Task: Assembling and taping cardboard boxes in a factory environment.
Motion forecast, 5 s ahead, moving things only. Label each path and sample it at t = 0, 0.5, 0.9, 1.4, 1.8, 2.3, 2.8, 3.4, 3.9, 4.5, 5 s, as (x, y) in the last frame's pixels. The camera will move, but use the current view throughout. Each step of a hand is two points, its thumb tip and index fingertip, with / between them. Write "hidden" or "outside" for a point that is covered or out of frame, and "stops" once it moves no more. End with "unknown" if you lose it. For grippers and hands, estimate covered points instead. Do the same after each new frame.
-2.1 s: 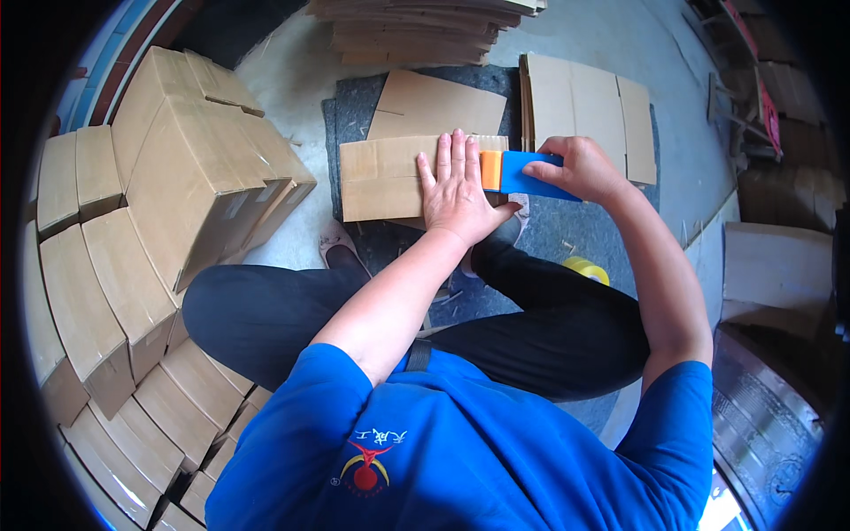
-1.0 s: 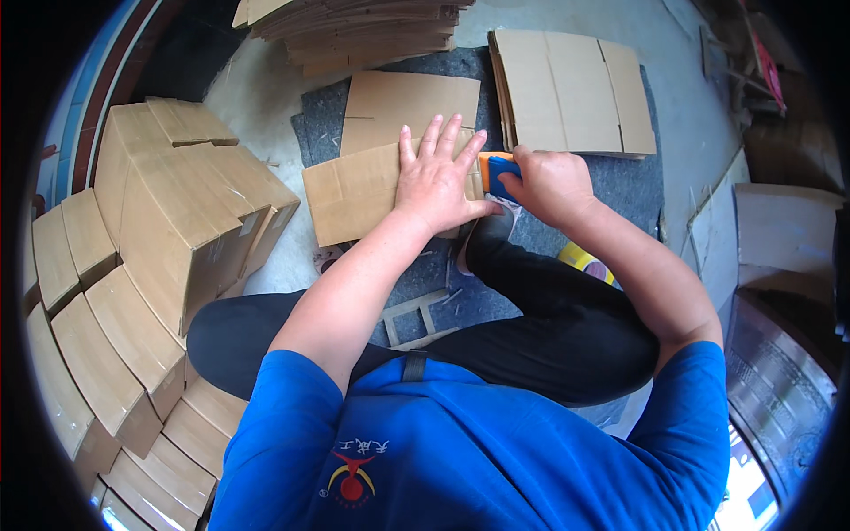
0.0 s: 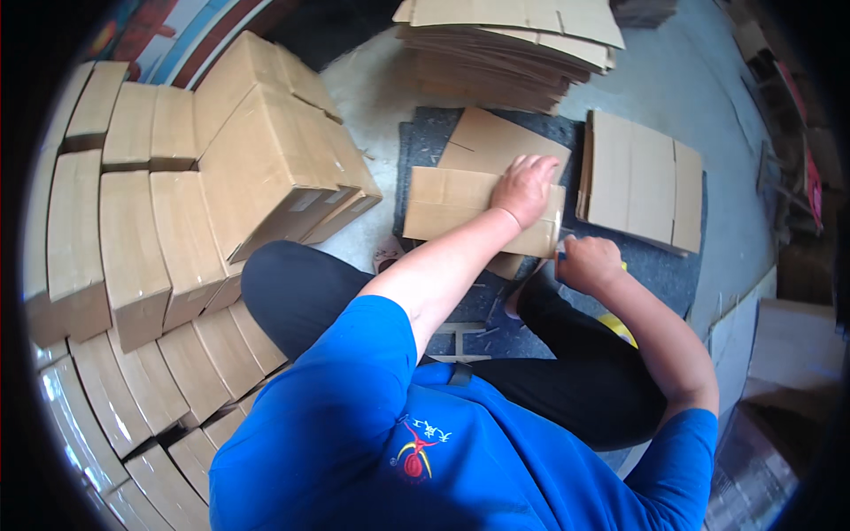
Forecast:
blue and orange tape dispenser: (566, 250) (567, 271) (603, 145) (306, 88) (278, 57) (444, 125) (586, 180) (628, 244) (603, 250) (540, 274) (537, 274)
brown cardboard box: (483, 212) (490, 200) (356, 56) (196, 133) (203, 91) (201, 87) (209, 81) stops
brown cardboard box: (502, 149) (502, 149) (502, 149) (502, 149) (502, 149) (502, 149) (502, 149) (489, 194) (507, 193) (507, 212) (497, 212)
left hand: (550, 176)/(552, 165) (454, 197)/(435, 186) (349, 215)/(226, 163) (284, 181)/(240, 153) (271, 122)/(235, 106) (246, 65)/(211, 60) (300, 63)/(282, 34) (445, 205)/(426, 192) (479, 207)/(478, 200) (512, 263)/(499, 231) (466, 237)/(468, 216)
right hand: (568, 259)/(574, 256) (563, 245)/(580, 247) (588, 83)/(588, 64) (285, 66)/(302, 51) (276, 40)/(291, 28) (463, 104)/(468, 97) (639, 188)/(637, 165) (639, 268)/(659, 239) (611, 261)/(610, 243) (500, 237)/(530, 243) (517, 234)/(529, 235)

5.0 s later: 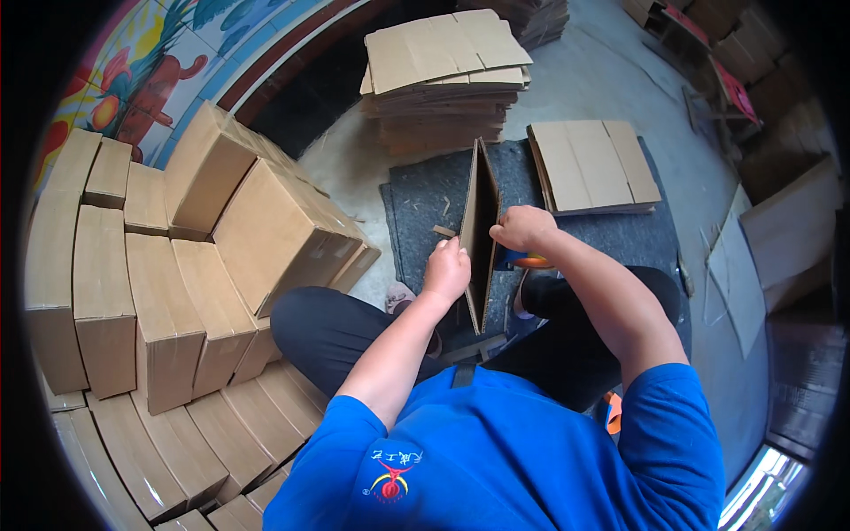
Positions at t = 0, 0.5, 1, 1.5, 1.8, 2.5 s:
blue and orange tape dispenser: (527, 258) (525, 225) (539, 223) (554, 222) (549, 219) (537, 213)
brown cardboard box: (478, 234) (471, 217) (470, 217) (461, 224) stops
left hand: (459, 249)/(455, 233) (444, 234)/(451, 207) (471, 224)/(471, 207) (480, 216)/(485, 186) (476, 202)/(478, 190) (480, 247)/(455, 215)
right hand: (499, 229)/(509, 231) (510, 191)/(517, 199) (505, 190)/(514, 207) (499, 192)/(510, 210) (504, 188)/(514, 207) (469, 210)/(479, 177)

